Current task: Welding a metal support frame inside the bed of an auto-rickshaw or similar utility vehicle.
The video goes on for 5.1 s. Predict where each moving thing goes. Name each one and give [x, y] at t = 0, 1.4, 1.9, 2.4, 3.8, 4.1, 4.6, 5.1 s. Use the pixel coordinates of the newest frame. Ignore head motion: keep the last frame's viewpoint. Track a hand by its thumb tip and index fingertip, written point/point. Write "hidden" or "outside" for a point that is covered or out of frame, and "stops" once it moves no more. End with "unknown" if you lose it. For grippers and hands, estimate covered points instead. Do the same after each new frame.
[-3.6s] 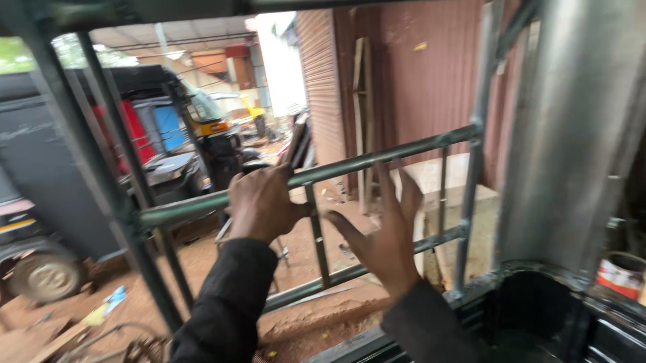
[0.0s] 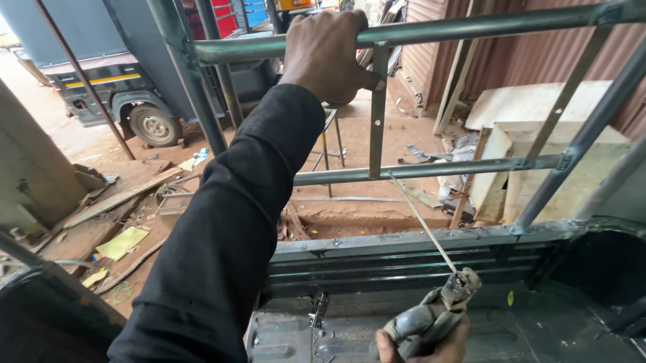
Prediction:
welding electrode holder with electrode: [432, 315] [436, 310] [432, 311] [442, 313] hidden [369, 297] [363, 296] [366, 291]

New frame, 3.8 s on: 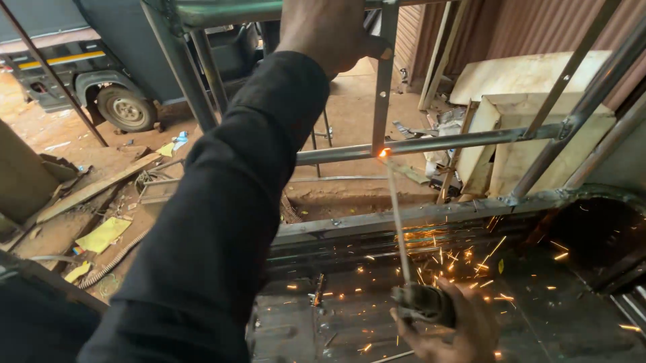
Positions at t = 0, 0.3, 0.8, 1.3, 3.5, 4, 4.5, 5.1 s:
welding electrode holder with electrode: hidden [390, 279] [383, 279] [386, 274] outside [621, 330] [530, 223] [461, 179]
loose welding filler rod: [394, 357] [394, 357] [394, 357] [394, 357] [394, 357] [343, 199] [345, 168] [345, 158]
left hand: [383, 52]/[365, 24] [382, 50]/[361, 16] [381, 45]/[360, 21] [378, 49]/[360, 16] outside [334, 235]/[333, 228] [340, 197]/[344, 196] [335, 187]/[347, 194]

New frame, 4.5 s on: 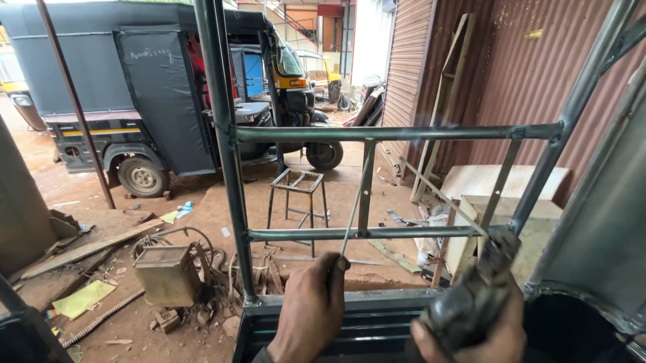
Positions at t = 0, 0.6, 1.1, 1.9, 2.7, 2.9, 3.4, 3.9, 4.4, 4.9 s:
welding electrode holder with electrode: [474, 295] [426, 259] [426, 259] [427, 256] [430, 249] [429, 250] [427, 247] [431, 248] [425, 244] [426, 243]
loose welding filler rod: [345, 242] [346, 235] [346, 229] stops
right hand: [421, 314]/[487, 257] [382, 275]/[437, 235] [381, 277]/[433, 239] [380, 275]/[430, 236] [382, 274]/[438, 229] [380, 275]/[438, 227] [381, 272]/[436, 226] [382, 272]/[439, 221] [380, 270]/[439, 220] [379, 270]/[434, 221]

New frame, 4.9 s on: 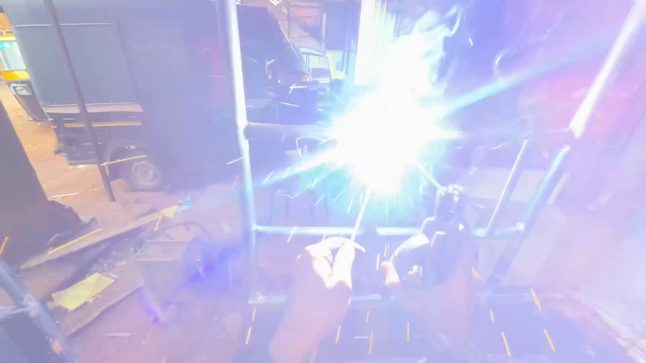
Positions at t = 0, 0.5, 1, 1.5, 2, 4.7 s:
welding electrode holder with electrode: [436, 240] [432, 239] [431, 237] [432, 239] [429, 235] outside
loose welding filler rod: [358, 222] [358, 223] [359, 224] [359, 223] [362, 220] [268, 262]
left hand: [348, 248]/[358, 254] [350, 246]/[358, 255] [350, 247]/[356, 256] [348, 249]/[359, 252] [351, 246]/[363, 255] [258, 267]/[257, 268]
right hand: [387, 265]/[444, 218] [385, 263]/[442, 217] [383, 260]/[442, 211] [381, 267]/[436, 225] [380, 261]/[442, 210] outside

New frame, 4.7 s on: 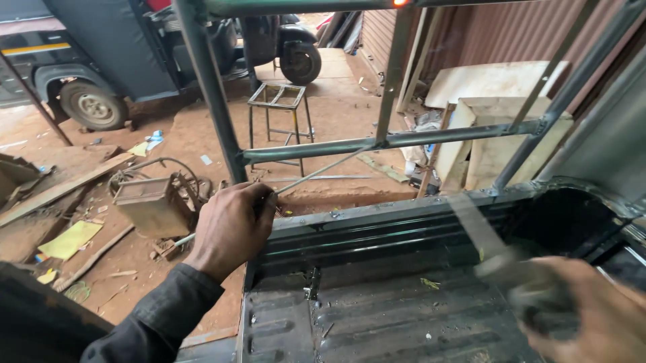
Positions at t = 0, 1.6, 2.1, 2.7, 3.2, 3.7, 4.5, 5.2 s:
welding electrode holder with electrode: [530, 290] hidden hidden [483, 272] [487, 283] [464, 266] [463, 258] [457, 259]
loose welding filler rod: [283, 190] hidden hidden hidden [313, 224] [305, 213] stops

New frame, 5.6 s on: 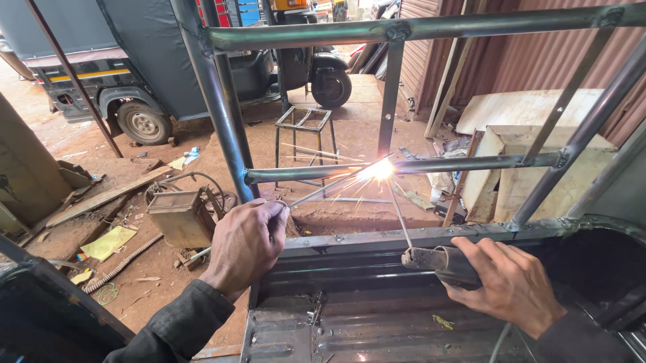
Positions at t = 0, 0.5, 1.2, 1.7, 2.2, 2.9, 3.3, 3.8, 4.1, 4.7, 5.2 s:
welding electrode holder with electrode: [448, 262] [446, 268] [440, 275] [437, 268] [437, 264] [439, 268] [436, 263] [437, 274] [440, 265] [438, 260] [442, 271]
right hand: [445, 288]/[454, 234] [450, 290]/[456, 242] [453, 291]/[445, 245] [449, 286]/[438, 240] [445, 274]/[442, 240] [453, 285]/[441, 238] [450, 280]/[441, 236] [452, 289]/[438, 242] [454, 283]/[443, 234] [450, 280]/[442, 232] [451, 279]/[444, 239]

